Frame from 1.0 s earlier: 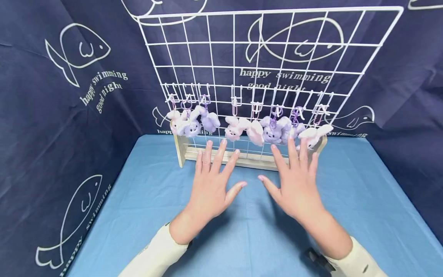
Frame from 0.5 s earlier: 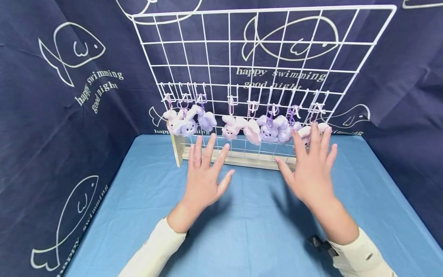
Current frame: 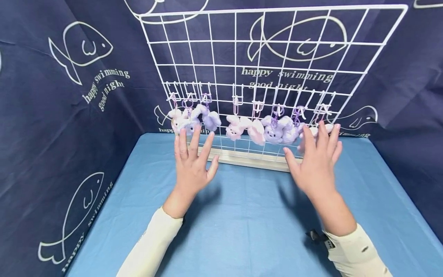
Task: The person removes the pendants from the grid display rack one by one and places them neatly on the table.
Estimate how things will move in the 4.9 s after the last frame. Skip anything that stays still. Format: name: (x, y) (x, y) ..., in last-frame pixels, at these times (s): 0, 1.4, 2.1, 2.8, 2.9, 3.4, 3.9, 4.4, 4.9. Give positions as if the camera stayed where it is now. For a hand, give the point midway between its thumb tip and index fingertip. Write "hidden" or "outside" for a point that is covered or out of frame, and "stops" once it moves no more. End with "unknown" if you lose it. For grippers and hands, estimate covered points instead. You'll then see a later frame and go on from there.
pink plush bunny pendant: (315, 133) (315, 133) (312, 154) (320, 152) (319, 156) (300, 162) (289, 169) (284, 179) (285, 181)
left hand: (218, 145) (180, 126) (182, 127) (183, 123) stops
right hand: (300, 138) (304, 143) (313, 150) (321, 145) (318, 149) (299, 156) (285, 164) (288, 175) (291, 176)

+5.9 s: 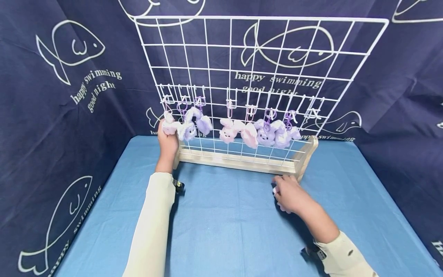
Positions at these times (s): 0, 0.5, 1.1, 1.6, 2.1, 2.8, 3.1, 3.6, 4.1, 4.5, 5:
pink plush bunny pendant: (276, 193) (285, 194) stops
purple plush bunny pendant: (286, 137) (286, 137) (286, 137) (286, 137) (285, 141) (291, 143) (292, 143) (289, 147) (287, 150) (280, 154) (271, 161)
right hand: (279, 189) (279, 169) (280, 150) (288, 146) (290, 142) (292, 143) (291, 146) (287, 148) (286, 150) (279, 153) (272, 164)

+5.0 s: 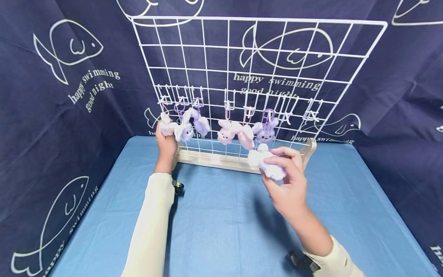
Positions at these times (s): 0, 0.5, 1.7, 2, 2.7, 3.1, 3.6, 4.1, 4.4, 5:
purple plush bunny pendant: (268, 163) (266, 165) (256, 167) (253, 170) (249, 180) (251, 181) (254, 184) (254, 192) stops
right hand: (269, 167) (268, 169) (254, 168) (252, 171) (250, 179) (252, 180) (256, 185) (258, 198) (257, 192) (265, 157)

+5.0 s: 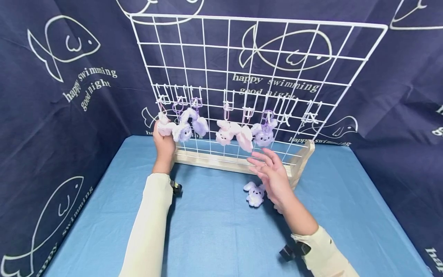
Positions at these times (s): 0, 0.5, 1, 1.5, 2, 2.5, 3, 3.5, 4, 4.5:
purple plush bunny pendant: (264, 135) (264, 135) (264, 135) (261, 141) (264, 143) (264, 145) (265, 146) (265, 148) stops
right hand: (264, 159) (270, 150) (270, 149) (268, 143) (270, 141) (269, 144) (268, 144) (266, 147) stops

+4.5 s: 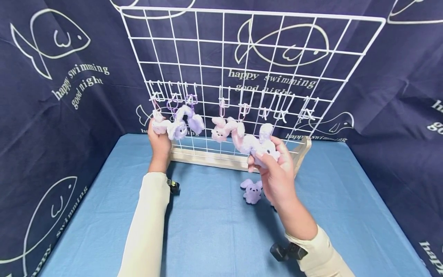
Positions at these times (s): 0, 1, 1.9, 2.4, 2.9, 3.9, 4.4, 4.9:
purple plush bunny pendant: (262, 148) (251, 150) (244, 156) (244, 161) (243, 161) (240, 164) (241, 168) (238, 179)
right hand: (266, 147) (256, 152) (251, 156) (249, 159) (248, 160) (243, 163) (243, 167) (241, 178)

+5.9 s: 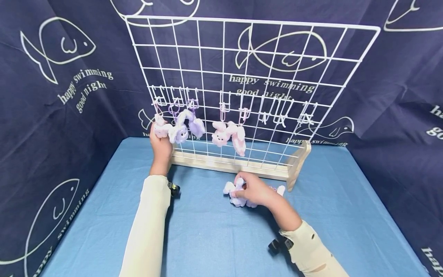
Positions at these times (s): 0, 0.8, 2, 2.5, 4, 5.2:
pink plush bunny pendant: (238, 138) (238, 138) (238, 140) (241, 144) (239, 149) (225, 163)
right hand: (238, 191) (240, 189) (242, 149) (246, 149) (244, 154) (232, 165)

